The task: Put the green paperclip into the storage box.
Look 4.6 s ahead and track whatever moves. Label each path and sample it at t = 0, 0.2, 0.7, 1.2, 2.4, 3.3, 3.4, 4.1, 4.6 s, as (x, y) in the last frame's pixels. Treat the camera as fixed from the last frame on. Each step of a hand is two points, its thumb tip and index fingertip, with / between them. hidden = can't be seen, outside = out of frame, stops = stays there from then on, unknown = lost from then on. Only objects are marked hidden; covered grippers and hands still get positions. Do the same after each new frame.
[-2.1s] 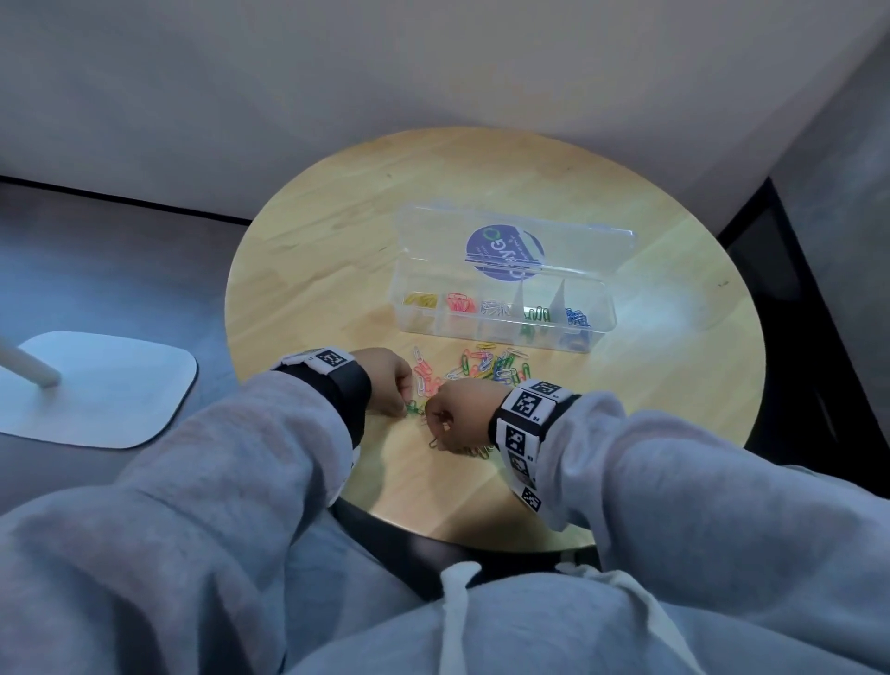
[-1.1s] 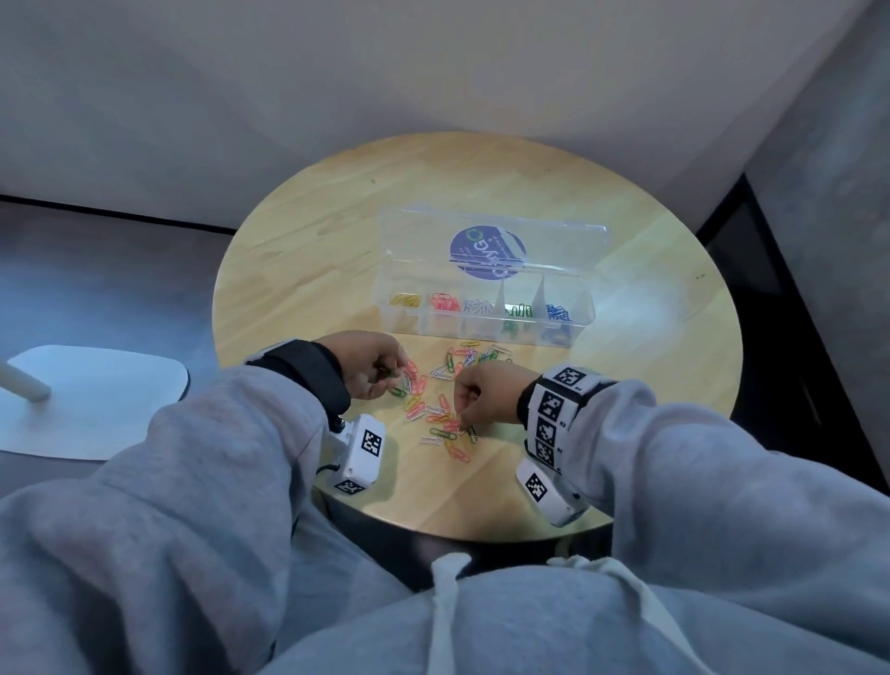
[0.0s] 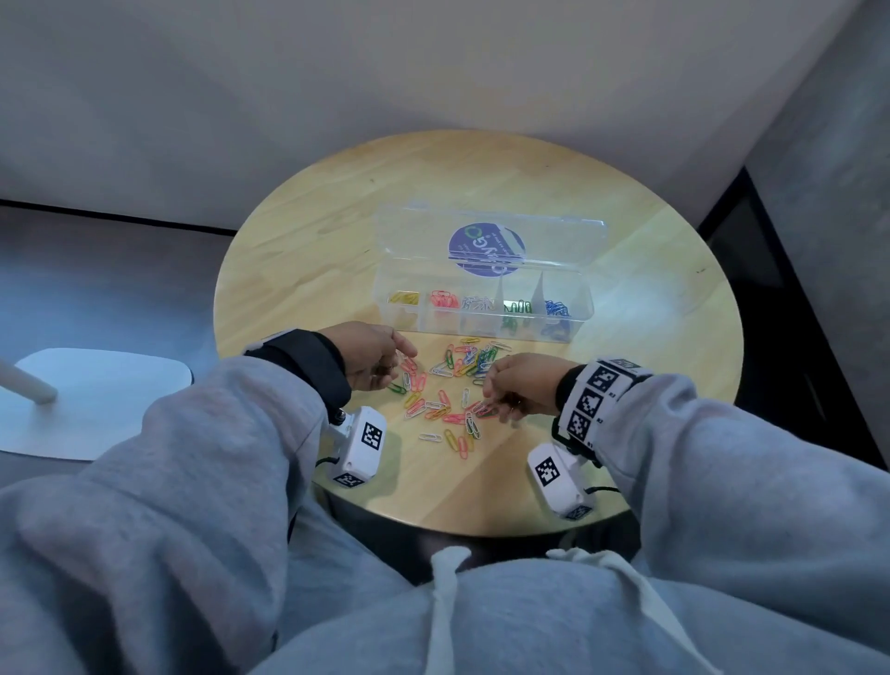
bunch of green paperclips: (512, 401) hidden hidden hidden (552, 386) hidden hidden (563, 379) (560, 378)
left hand: (378, 363)/(411, 357) (373, 354)/(401, 345) (395, 370)/(397, 370) (402, 395)/(402, 393) (476, 430)/(485, 423) (475, 419)/(480, 419) (471, 419)/(473, 416) (476, 416)/(488, 415) (467, 419)/(476, 421)
right hand: (497, 394)/(490, 396) (497, 411)/(493, 407) (499, 407)/(498, 402) (497, 410)/(492, 413) (524, 371)/(530, 369) (520, 371)/(521, 377) (524, 379)/(525, 381) (550, 373)/(531, 364) (543, 365)/(546, 364)

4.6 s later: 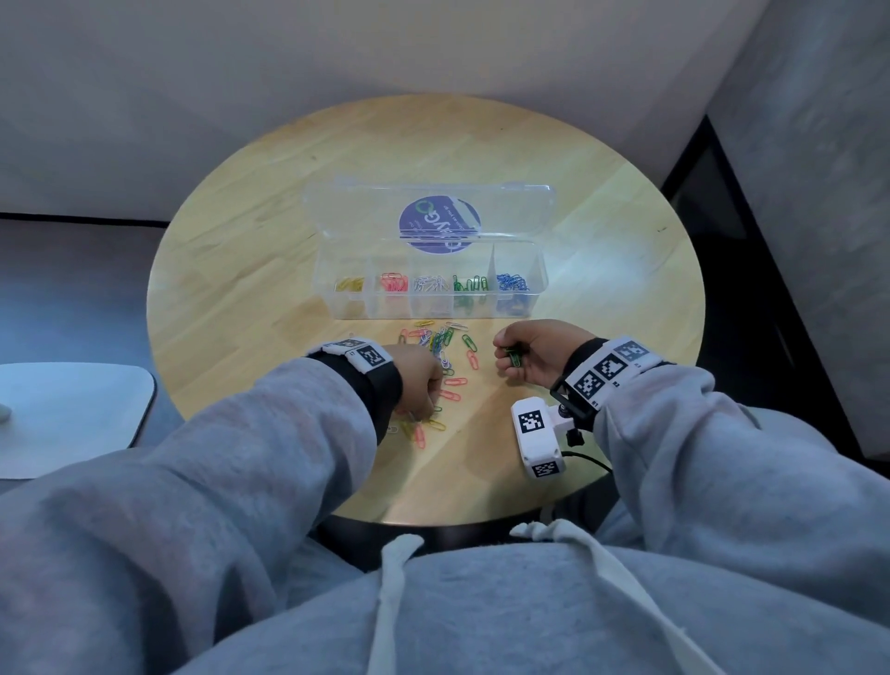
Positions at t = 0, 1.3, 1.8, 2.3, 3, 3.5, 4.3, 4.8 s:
left hand: (423, 407)/(431, 408) (439, 372)/(441, 367) (434, 380)/(435, 378) (388, 332)/(384, 317) (395, 340)/(378, 336) (402, 342)/(395, 340) (390, 337)/(392, 341) (395, 332)/(393, 330)
right hand: (498, 344)/(500, 343) (488, 357)/(493, 352) (517, 350)/(509, 341) (470, 343)/(472, 342) (460, 336)/(451, 338) (439, 338)/(455, 344) (445, 354)/(454, 357) (474, 345)/(457, 341)

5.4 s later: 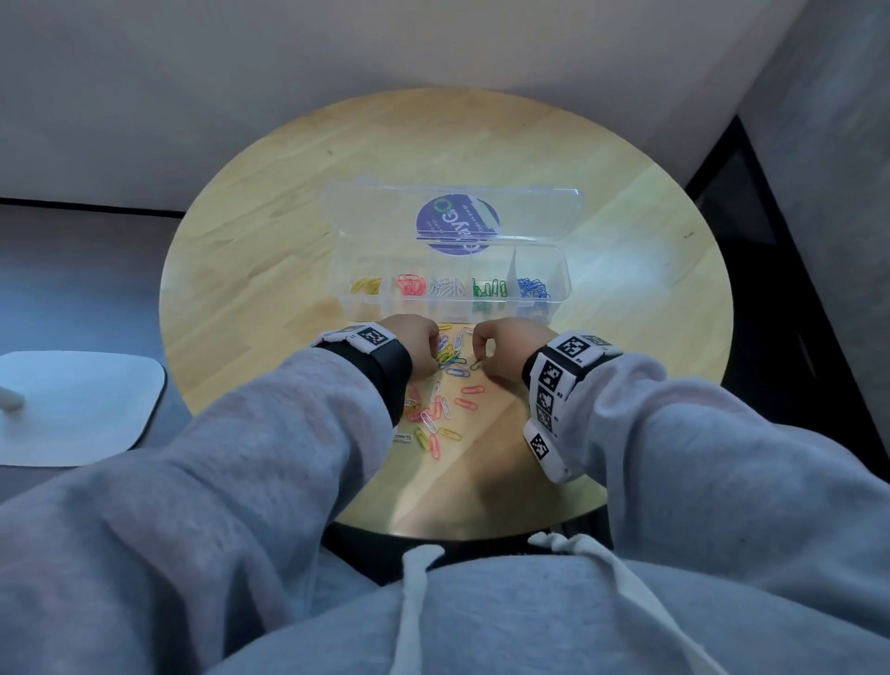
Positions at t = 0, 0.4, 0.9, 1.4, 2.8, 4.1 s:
bunch of green paperclips: (387, 348) (384, 346) (381, 343) (376, 349) (417, 368) (338, 333)
left hand: (430, 358)/(436, 356) (432, 357)/(425, 358) (390, 336)/(411, 326) (387, 338)/(407, 340) (456, 355)/(457, 369) (373, 303)/(361, 321)
right hand: (495, 360)/(481, 359) (497, 384)/(498, 381) (492, 352)/(475, 352) (471, 356)/(457, 354) (468, 349)/(462, 341) (441, 355)/(457, 354)

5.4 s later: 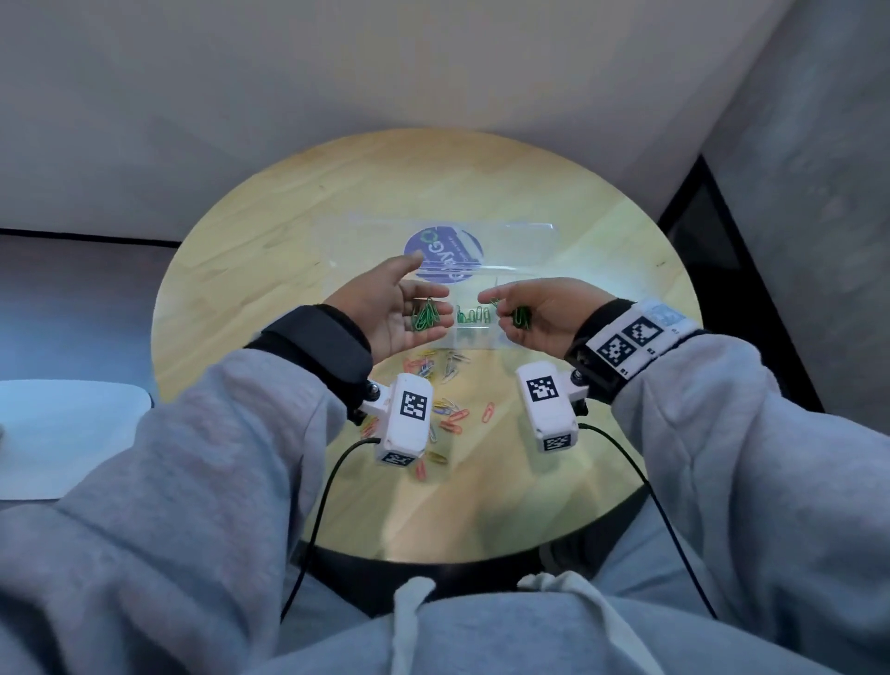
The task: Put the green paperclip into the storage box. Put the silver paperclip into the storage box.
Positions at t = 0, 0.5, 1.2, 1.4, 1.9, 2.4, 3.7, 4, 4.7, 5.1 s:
bunch of green paperclips: (424, 316) (463, 290) (470, 315) (470, 315) hidden hidden hidden hidden hidden hidden
bunch of green paperclips: (521, 317) (502, 290) (470, 315) (470, 315) hidden hidden hidden hidden hidden hidden
bunch of silver paperclips: hidden hidden hidden hidden hidden hidden (392, 356) (354, 374) (357, 371) (359, 368)
left hand: (424, 256)/(450, 295) (473, 229)/(489, 269) (415, 260)/(424, 280) (409, 347)/(401, 361) (415, 369)/(428, 358) (416, 381)/(423, 376) (378, 361)/(399, 359) (379, 354)/(375, 359) (400, 387)/(390, 390) (398, 386)/(389, 391)
right hand: (497, 304)/(484, 299) (505, 276)/(495, 267) (498, 284)/(489, 284) (487, 323)/(477, 328) (468, 387)/(458, 361) (449, 394)/(435, 377) (478, 379)/(468, 368) (486, 381)/(476, 374) (470, 377)/(482, 380) (464, 382)/(465, 380)

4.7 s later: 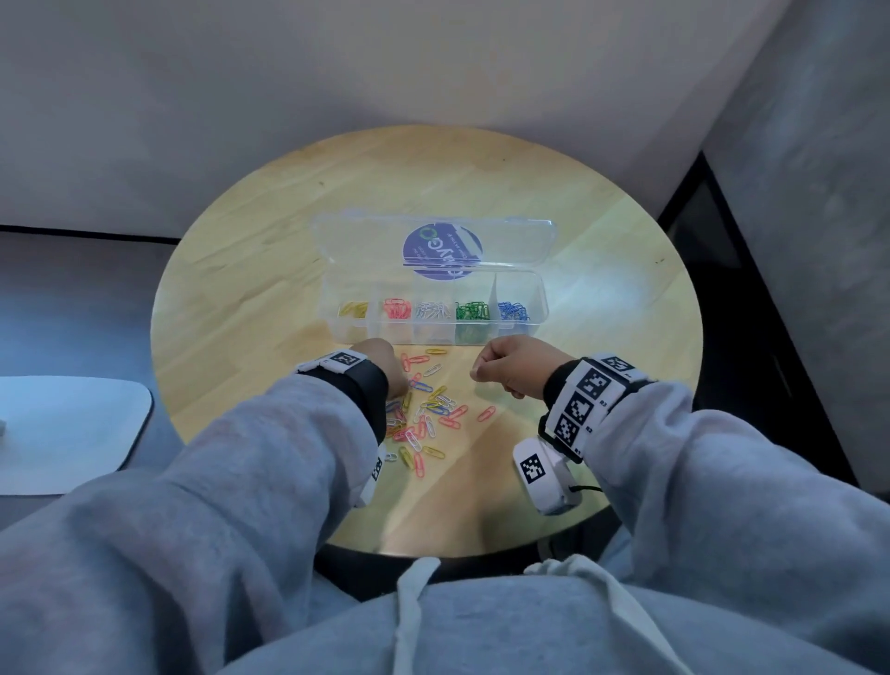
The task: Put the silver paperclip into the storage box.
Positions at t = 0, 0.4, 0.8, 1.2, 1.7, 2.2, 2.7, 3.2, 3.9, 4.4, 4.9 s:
bunch of silver paperclips: (356, 366) (358, 364) (360, 361) (353, 364) (351, 365) (349, 365) (347, 366) hidden hidden hidden (331, 381)
bunch of silver paperclips: hidden hidden hidden hidden (499, 376) hidden hidden hidden hidden hidden (471, 396)
left hand: (399, 382)/(389, 386) (397, 382)/(388, 387) (358, 353)/(359, 347) (363, 353)/(359, 352) (369, 396)/(352, 399) (371, 403)/(353, 401) (350, 355)/(356, 356) (346, 365)/(348, 360) (345, 369)/(356, 367) (360, 381)/(351, 386) (349, 360)/(346, 358)
right hand: (469, 373)/(481, 375) (463, 378)/(464, 376) (447, 371)/(425, 370) (457, 373)/(455, 383) (486, 367)/(482, 360) (462, 385)/(466, 386) (454, 402)/(453, 398) (450, 407)/(451, 411) (451, 411)/(453, 413) (458, 420)/(453, 422) (455, 387)/(440, 382)

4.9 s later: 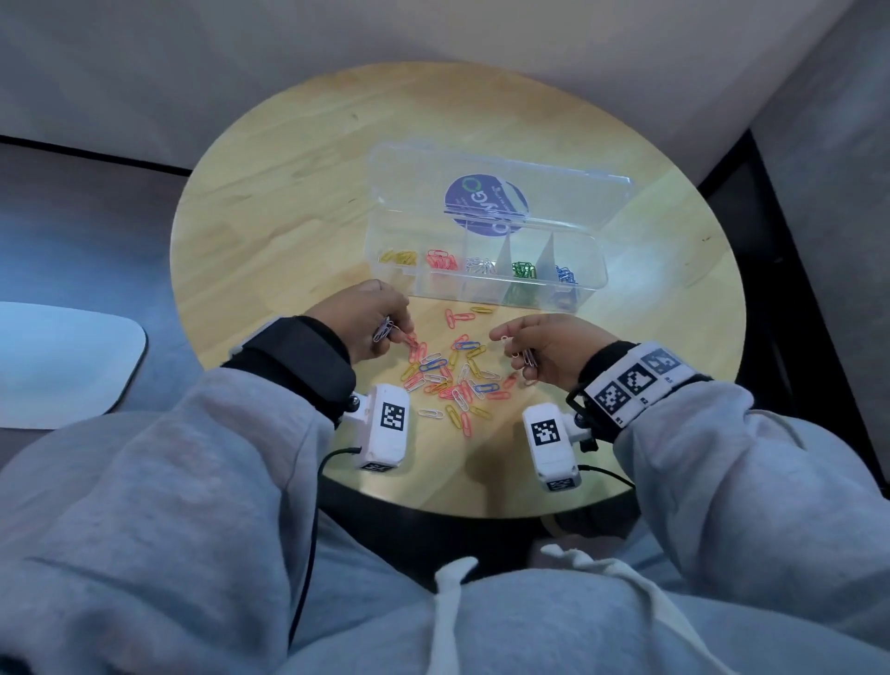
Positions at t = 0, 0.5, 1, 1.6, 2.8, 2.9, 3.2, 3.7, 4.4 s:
bunch of silver paperclips: (382, 330) hidden hidden hidden hidden hidden hidden (411, 350) hidden
left hand: (401, 310)/(402, 306) (428, 354)/(430, 350) (429, 364)/(430, 355) (438, 359)/(431, 357) (408, 384)/(415, 374) (407, 388)/(414, 375) (407, 388)/(413, 380) (421, 342)/(419, 337) (443, 346)/(447, 339)
right hand: (509, 348)/(496, 341) (494, 370)/(504, 371) (502, 377)/(498, 378) (498, 363)/(501, 349) (480, 377)/(473, 367) (486, 377)/(471, 367) (474, 368)/(467, 366) (478, 380)/(480, 381) (496, 350)/(479, 343)

